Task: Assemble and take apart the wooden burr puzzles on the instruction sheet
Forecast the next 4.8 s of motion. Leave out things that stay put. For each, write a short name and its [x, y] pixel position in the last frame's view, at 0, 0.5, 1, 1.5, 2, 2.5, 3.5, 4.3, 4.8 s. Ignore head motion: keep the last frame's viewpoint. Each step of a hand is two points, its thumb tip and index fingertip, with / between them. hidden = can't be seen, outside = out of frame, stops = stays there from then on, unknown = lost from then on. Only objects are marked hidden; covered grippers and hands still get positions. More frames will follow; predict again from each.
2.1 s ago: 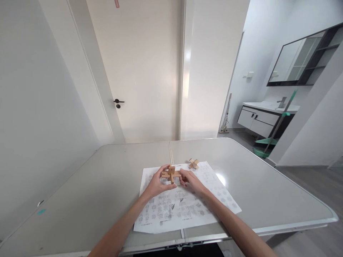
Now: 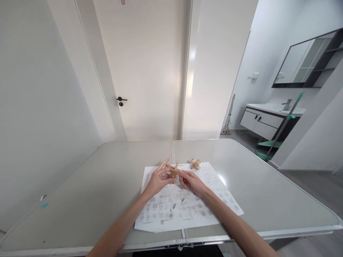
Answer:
brown notched wooden slat: [173, 175] [172, 178] [160, 168] [155, 169] [153, 168] hidden hidden hidden hidden
brown notched wooden slat: [171, 169] [172, 167] [178, 162] [176, 165] [174, 168] [170, 171] [173, 170] stops
brown notched wooden slat: [175, 170] [176, 167] [180, 165] [178, 167] [177, 169] [173, 171] [179, 173] stops
left hand: [177, 180]/[174, 174] [175, 178]/[174, 175] [164, 167]/[164, 168] [157, 167]/[157, 169] [159, 165]/[160, 166] [167, 167]/[167, 172] stops
right hand: [180, 171]/[182, 181] [182, 168]/[182, 178] [185, 164]/[185, 174] [184, 166]/[185, 177] [182, 168]/[185, 178] [180, 172]/[175, 169] [181, 172]/[177, 169] stops

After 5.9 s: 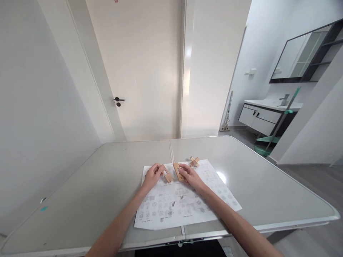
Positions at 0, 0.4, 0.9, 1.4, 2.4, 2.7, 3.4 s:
brown notched wooden slat: [167, 176] [169, 183] [169, 185] [170, 185] [161, 179] [160, 173] [157, 170]
brown notched wooden slat: [178, 172] [175, 179] [176, 184] [176, 184] [167, 179] [164, 172] [162, 171]
left hand: [165, 166]/[162, 173] [167, 171]/[165, 177] [168, 173]/[166, 177] [168, 174]/[167, 175] [170, 187]/[173, 178] [165, 181]/[169, 179] [171, 179]/[169, 184]
right hand: [178, 169]/[176, 168] [176, 178]/[174, 173] [177, 180]/[174, 177] [177, 180]/[175, 177] [176, 180]/[173, 177] [176, 180]/[173, 178] [180, 173]/[178, 173]

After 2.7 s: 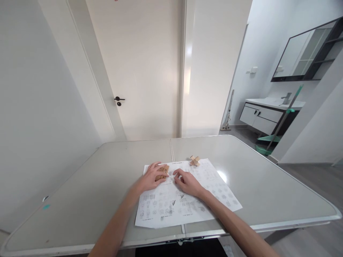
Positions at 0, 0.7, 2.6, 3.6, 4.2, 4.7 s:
pale chunky wooden burr puzzle: [195, 161] [195, 161] [191, 161] [172, 175] stops
left hand: [165, 180]/[169, 178] [172, 178]/[169, 183] [174, 183]/[171, 188] [178, 181]/[175, 171] [176, 179]/[172, 172] [175, 178]/[170, 175]
right hand: [176, 179]/[173, 177] [180, 172]/[178, 172] [188, 162]/[191, 161] [178, 172]/[176, 173] [175, 177]/[177, 175] [175, 177]/[178, 173]

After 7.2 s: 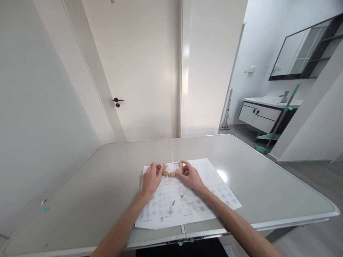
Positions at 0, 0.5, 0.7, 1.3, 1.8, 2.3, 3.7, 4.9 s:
left hand: [163, 167]/[161, 168] [162, 167]/[160, 169] [165, 169]/[163, 170] [173, 179]/[171, 178] [171, 182]/[170, 179] [161, 173]/[162, 170] [145, 166]/[147, 164] unknown
right hand: [177, 173]/[180, 162] [172, 181]/[173, 170] [174, 176]/[177, 167] [176, 179]/[177, 168] [175, 182]/[174, 170] [172, 187]/[170, 171] [181, 173]/[179, 174] [180, 174]/[178, 175]

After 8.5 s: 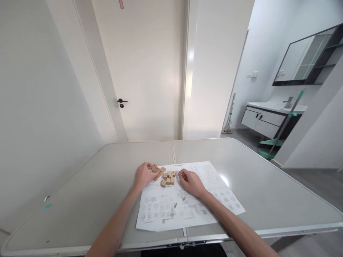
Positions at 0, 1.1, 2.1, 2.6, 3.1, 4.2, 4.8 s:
brown notched wooden slat: [154, 168] [154, 169] [155, 174] [149, 179] hidden [181, 189] [184, 189]
brown notched wooden slat: [156, 171] [156, 172] [157, 178] [152, 184] hidden [193, 195] [196, 195]
brown notched wooden slat: [160, 173] [159, 175] [156, 184] [151, 190] hidden [194, 204] [195, 204]
left hand: [159, 171]/[152, 166] [159, 172]/[153, 172] [153, 183]/[151, 183] [145, 191]/[143, 191] unknown
right hand: [181, 176]/[179, 177] [182, 176]/[178, 177] [181, 177]/[178, 177] [181, 177]/[178, 177] [175, 180]/[173, 182] [193, 190]/[187, 197] [198, 193]/[191, 201]

